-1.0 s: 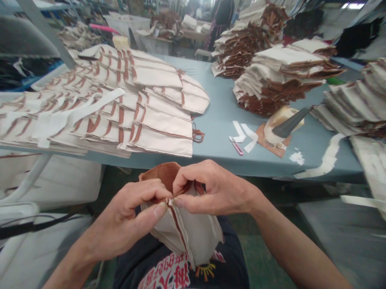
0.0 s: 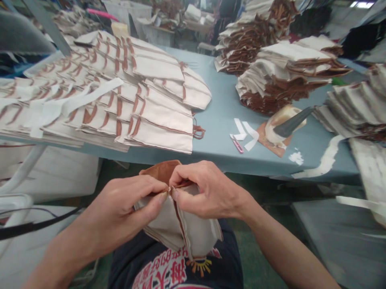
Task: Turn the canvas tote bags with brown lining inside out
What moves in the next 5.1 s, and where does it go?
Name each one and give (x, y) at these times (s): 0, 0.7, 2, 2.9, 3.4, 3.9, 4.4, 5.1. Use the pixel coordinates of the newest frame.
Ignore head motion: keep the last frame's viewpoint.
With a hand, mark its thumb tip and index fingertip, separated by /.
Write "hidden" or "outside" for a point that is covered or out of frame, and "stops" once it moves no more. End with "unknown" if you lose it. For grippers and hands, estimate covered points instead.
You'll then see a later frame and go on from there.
cream canvas tote bag with brown lining: (181, 214) (180, 211) (178, 226) (182, 210) (171, 196) (165, 190) (164, 194) (168, 200)
left hand: (162, 192)/(170, 199) (159, 188)/(160, 204) (173, 201)/(158, 209) (165, 188)/(169, 204) (162, 191)/(170, 204) (165, 191)/(175, 200) (162, 197)/(166, 210) (165, 194)/(167, 209)
right hand: (176, 192)/(178, 197) (177, 190)/(176, 196) (163, 200)/(187, 200) (170, 186)/(172, 189) (173, 189)/(175, 195) (179, 188)/(174, 199) (176, 192)/(171, 200) (170, 192)/(171, 199)

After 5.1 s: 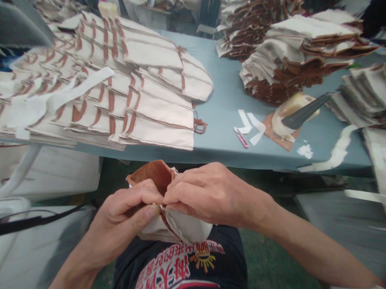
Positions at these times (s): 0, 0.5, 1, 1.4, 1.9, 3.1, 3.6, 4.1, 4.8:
cream canvas tote bag with brown lining: (168, 209) (168, 206) (170, 211) (173, 211) (172, 211) (173, 211) (175, 211) (176, 214) (173, 207)
left hand: (165, 202)/(167, 218) (166, 198)/(165, 217) (168, 208)/(164, 224) (170, 211)/(168, 223) (166, 204)/(172, 221) (175, 213)/(175, 228) (177, 211)/(168, 230) (180, 222)/(160, 229) (162, 198)/(164, 214)
right hand: (170, 200)/(172, 206) (170, 194)/(177, 208) (173, 205)/(173, 209) (178, 200)/(178, 205) (177, 197)/(189, 212) (183, 205)/(182, 212) (184, 199)/(188, 210) (187, 211)/(189, 216) (177, 199)/(171, 197)

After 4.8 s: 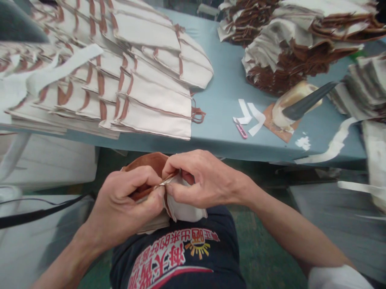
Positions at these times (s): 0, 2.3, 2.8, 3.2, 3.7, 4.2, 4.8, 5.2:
cream canvas tote bag with brown lining: (166, 194) (169, 207) (172, 209) (162, 211) (165, 210) (170, 206) (170, 206) (169, 203)
right hand: (170, 187)/(164, 185) (160, 177)/(169, 180) (148, 200)/(165, 193) (118, 196)/(168, 187) (148, 202)/(160, 197) (164, 202)/(168, 204) (158, 193)/(163, 203) (159, 188)/(165, 196)

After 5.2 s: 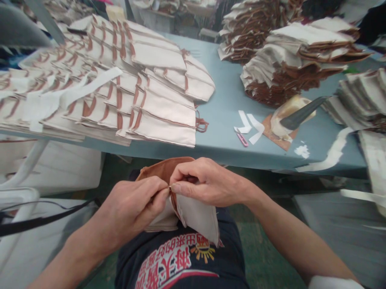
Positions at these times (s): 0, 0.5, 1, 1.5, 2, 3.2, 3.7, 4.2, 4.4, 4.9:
cream canvas tote bag with brown lining: (180, 202) (170, 202) (175, 199) (177, 199) (180, 202) (166, 205) (166, 204) (175, 196) (174, 194) (196, 203)
left hand: (164, 191)/(161, 204) (160, 193)/(161, 208) (163, 192)/(162, 208) (163, 196)/(168, 208) (168, 193)/(165, 207) (167, 211)/(155, 217) (159, 199)/(154, 215) (153, 201)/(153, 211) (147, 190)/(151, 196) (173, 180)/(178, 190)
right hand: (171, 189)/(176, 196) (177, 195)/(176, 200) (179, 188)/(178, 196) (171, 190)/(176, 192) (177, 186)/(179, 196) (164, 213)/(182, 221) (168, 208)/(187, 204) (183, 203)/(194, 183) (181, 202)/(195, 192) (171, 195)/(189, 182)

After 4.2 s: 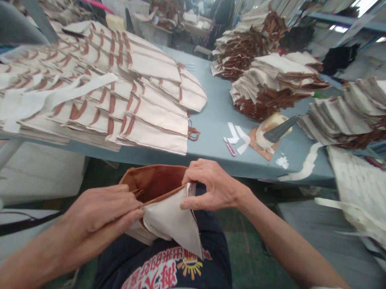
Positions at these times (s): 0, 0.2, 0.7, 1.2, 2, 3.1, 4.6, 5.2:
cream canvas tote bag with brown lining: (164, 205) (164, 204) (185, 213) (177, 216) (171, 219) (171, 228) (162, 227) (177, 219)
left hand: (141, 210)/(140, 222) (135, 199)/(139, 205) (163, 189)/(167, 199) (159, 193)/(157, 210) (156, 197)/(154, 217) (163, 223)/(153, 237) (136, 203)/(137, 219) (141, 200)/(162, 211)
right hand: (173, 212)/(185, 192) (170, 212)/(184, 201) (161, 204)/(179, 191) (160, 212)/(173, 191) (170, 201)/(173, 200) (165, 218)/(175, 216) (154, 204)/(162, 208) (168, 213)/(179, 206)

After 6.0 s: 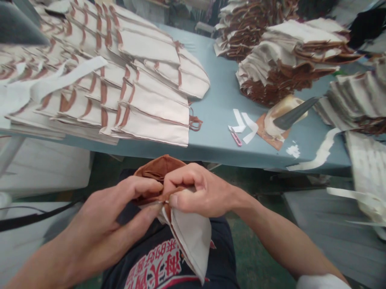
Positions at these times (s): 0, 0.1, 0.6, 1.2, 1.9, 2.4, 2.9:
cream canvas tote bag with brown lining: (180, 215) (179, 214) (173, 213) (176, 216) (189, 232) (182, 229) (182, 217)
right hand: (172, 207)/(177, 211) (176, 206)/(178, 211) (180, 200)/(178, 205) (184, 207)/(186, 217) (175, 223)/(186, 219) (197, 169)/(190, 186) (167, 193)/(186, 206)

